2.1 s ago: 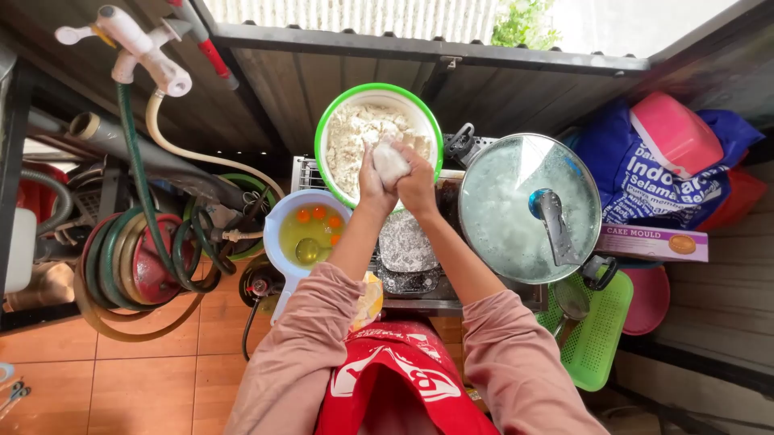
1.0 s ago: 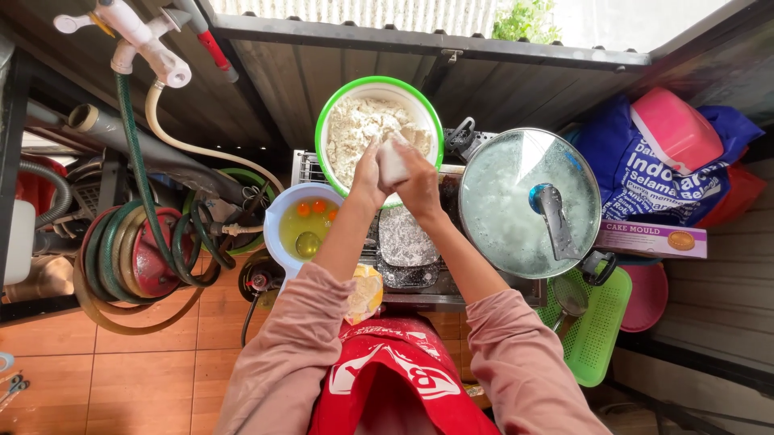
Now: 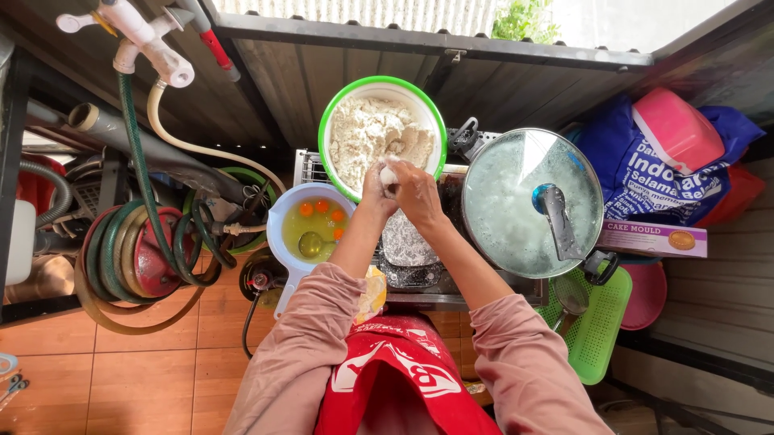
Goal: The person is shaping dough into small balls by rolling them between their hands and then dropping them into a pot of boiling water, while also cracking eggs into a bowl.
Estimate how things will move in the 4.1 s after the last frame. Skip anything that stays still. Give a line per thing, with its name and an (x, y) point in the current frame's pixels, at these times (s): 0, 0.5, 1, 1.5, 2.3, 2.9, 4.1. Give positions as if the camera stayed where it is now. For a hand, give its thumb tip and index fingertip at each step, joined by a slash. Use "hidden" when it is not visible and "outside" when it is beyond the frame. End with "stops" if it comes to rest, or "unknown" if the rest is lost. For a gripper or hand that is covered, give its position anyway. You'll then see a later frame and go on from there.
white dough dumpling: (388, 176) (388, 180) (402, 167) (395, 184) (391, 190) (404, 168) (390, 189)
left hand: (390, 161)/(395, 165) (389, 166)/(396, 171) (384, 140)/(408, 150) (394, 161)/(403, 164) (396, 177)/(397, 181) (401, 151)/(411, 159) (394, 173)/(394, 180)
right hand: (396, 178)/(387, 169) (392, 187)/(386, 172) (404, 171)/(401, 144) (408, 180)/(394, 167) (399, 187)/(397, 186) (416, 177)/(400, 149) (395, 190)/(397, 186)

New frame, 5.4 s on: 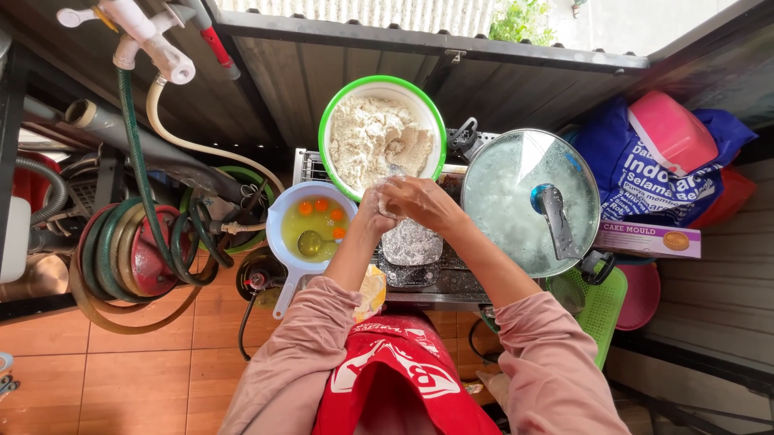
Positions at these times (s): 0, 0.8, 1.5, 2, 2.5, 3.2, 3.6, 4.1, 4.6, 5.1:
white dough dumpling: (387, 201) (355, 202) (297, 223) (291, 230) (290, 231) (291, 230) (293, 227) (295, 228) (292, 228) (285, 226)
small metal ladle: (311, 243) (311, 243) (319, 245) (316, 239) (311, 222) (313, 228) (320, 234) (329, 241) (325, 252) (315, 247)
left hand: (391, 186)/(393, 188) (343, 181)/(353, 181) (284, 206)/(291, 195) (275, 215)/(285, 204) (279, 218)/(284, 205) (280, 217)/(286, 204) (280, 215)/(286, 203) (281, 214)/(288, 201) (281, 217)/(287, 203) (272, 214)/(277, 202)
right hand: (390, 200)/(385, 194) (394, 194)/(393, 189) (356, 248)/(363, 238) (325, 233)/(324, 225) (312, 233)/(312, 221) (337, 252)/(323, 249) (351, 253)/(339, 249) (356, 252)/(347, 244) (359, 242)/(354, 234) (354, 233)/(348, 225)

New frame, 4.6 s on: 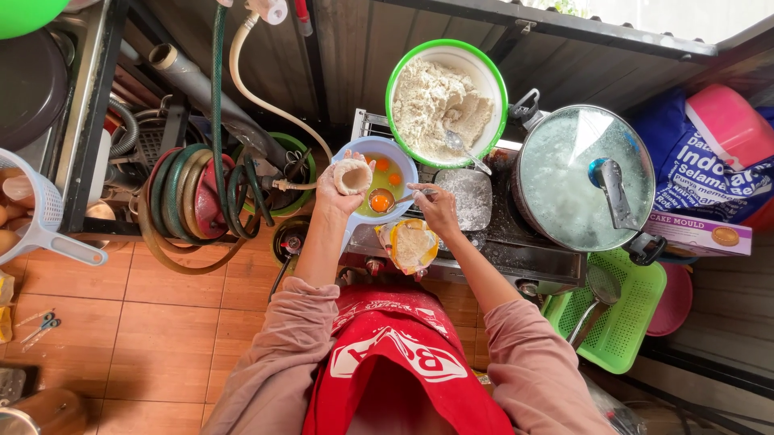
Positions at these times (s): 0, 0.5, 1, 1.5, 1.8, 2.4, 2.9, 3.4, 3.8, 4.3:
white dough dumpling: (352, 176) (345, 175) (340, 175) (339, 179) (339, 180) (340, 180) (346, 183) (363, 183) (373, 179) (370, 176)
small metal ladle: (382, 201) (379, 190) (384, 183) (388, 175) (388, 180) (390, 176) (391, 163) (391, 136) (374, 144) (367, 149)
left hand: (344, 164)/(350, 151) (334, 162)/(341, 150) (326, 163)/(333, 151) (325, 168)/(332, 157) (327, 168)/(333, 157) (326, 170)/(333, 158) (329, 175)/(339, 166) (347, 176)/(356, 167) (358, 169)/(370, 163) (354, 161)/(368, 161)
right hand: (415, 196)/(410, 188) (417, 180)/(411, 173) (422, 169)/(416, 163) (429, 161)/(421, 156) (430, 162)/(423, 158) (430, 163)/(424, 158) (434, 151)/(428, 146) (449, 118)/(438, 113) (430, 142)/(420, 135) (419, 177)/(408, 168)

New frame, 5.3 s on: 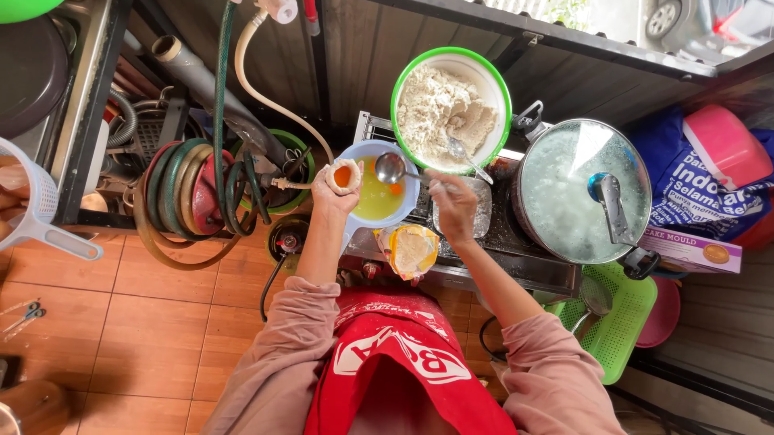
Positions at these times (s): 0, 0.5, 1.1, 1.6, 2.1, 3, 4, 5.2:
white dough dumpling: (343, 176) (346, 175) (342, 180) (360, 180) (363, 176) (350, 177) (398, 193) (417, 196)
small metal ladle: (389, 168) (376, 207) (387, 178) (384, 148) (368, 158) (373, 187) (369, 194) (369, 194)
left hand: (329, 169)/(340, 165) (332, 166)/(343, 159) (328, 172)/(339, 165) (345, 174)/(355, 167) (347, 167)/(363, 164) (336, 167)/(348, 159) (387, 177)/(399, 172) (410, 178)/(422, 179)
right hand: (434, 182)/(428, 175) (400, 218)/(393, 213) (433, 181)/(425, 175) (442, 166)/(432, 160) (416, 226)/(398, 219) (403, 197)/(401, 185) (421, 208)/(413, 162) (425, 199)/(420, 183)

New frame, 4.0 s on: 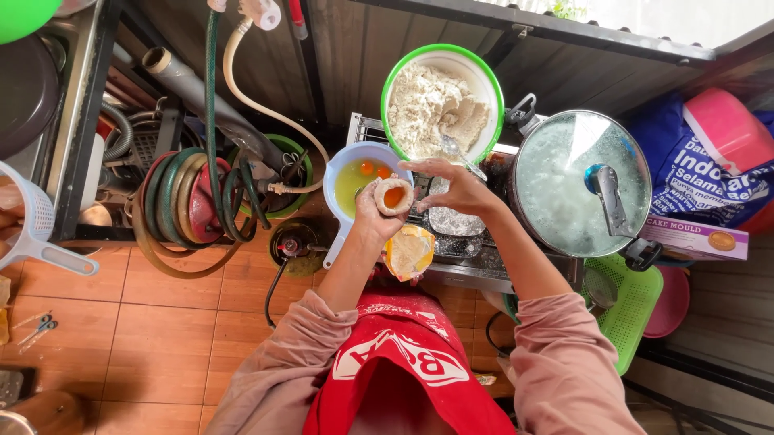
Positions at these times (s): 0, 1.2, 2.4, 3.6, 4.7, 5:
white dough dumpling: (393, 196) (410, 199) (408, 204) (421, 221) (509, 221) (534, 213)
left hand: (381, 180)/(393, 174) (403, 180)/(415, 181) (407, 181)/(402, 197) (420, 199)/(419, 206) (498, 198)/(513, 204) (525, 195)/(532, 200)
right hand: (413, 211)/(403, 166) (417, 202)/(411, 186) (403, 223)/(396, 201) (416, 242)/(416, 208) (523, 236)/(525, 205) (536, 230)/(537, 221)

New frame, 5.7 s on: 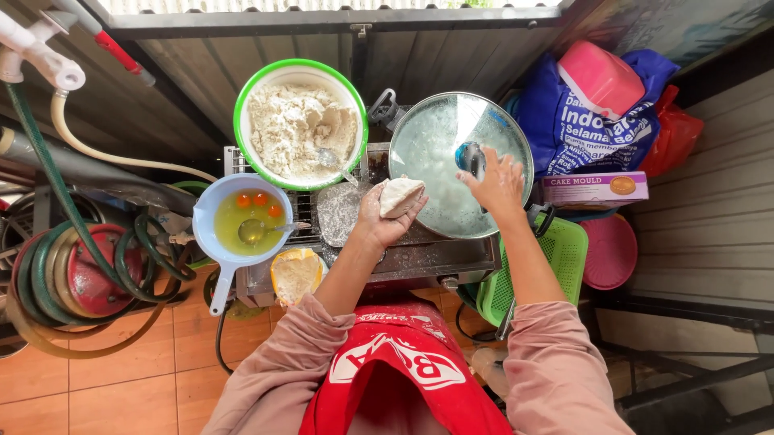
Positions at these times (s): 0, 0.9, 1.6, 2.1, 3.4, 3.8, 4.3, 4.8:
white dough dumpling: (400, 197) (421, 185) (455, 195) (468, 201) hidden hidden hidden hidden
glass pot lid: (461, 166) (518, 145) (581, 172) (581, 181) (482, 164) (466, 166) stops
left hand: (387, 183)/(407, 183) (410, 171)/(428, 170) (447, 180)/(456, 182) (475, 180)/(474, 180) (377, 172)/(381, 164) (347, 178)/(351, 171) (317, 182)/(320, 175) (296, 184)/(292, 177)
right hand: (459, 175)/(481, 150) (540, 168)/(563, 144) (598, 199)/(628, 182) (598, 208)/(627, 192) (494, 184)/(505, 158) (477, 183)/(485, 158) (470, 182)/(482, 154) (355, 177)/(358, 167)

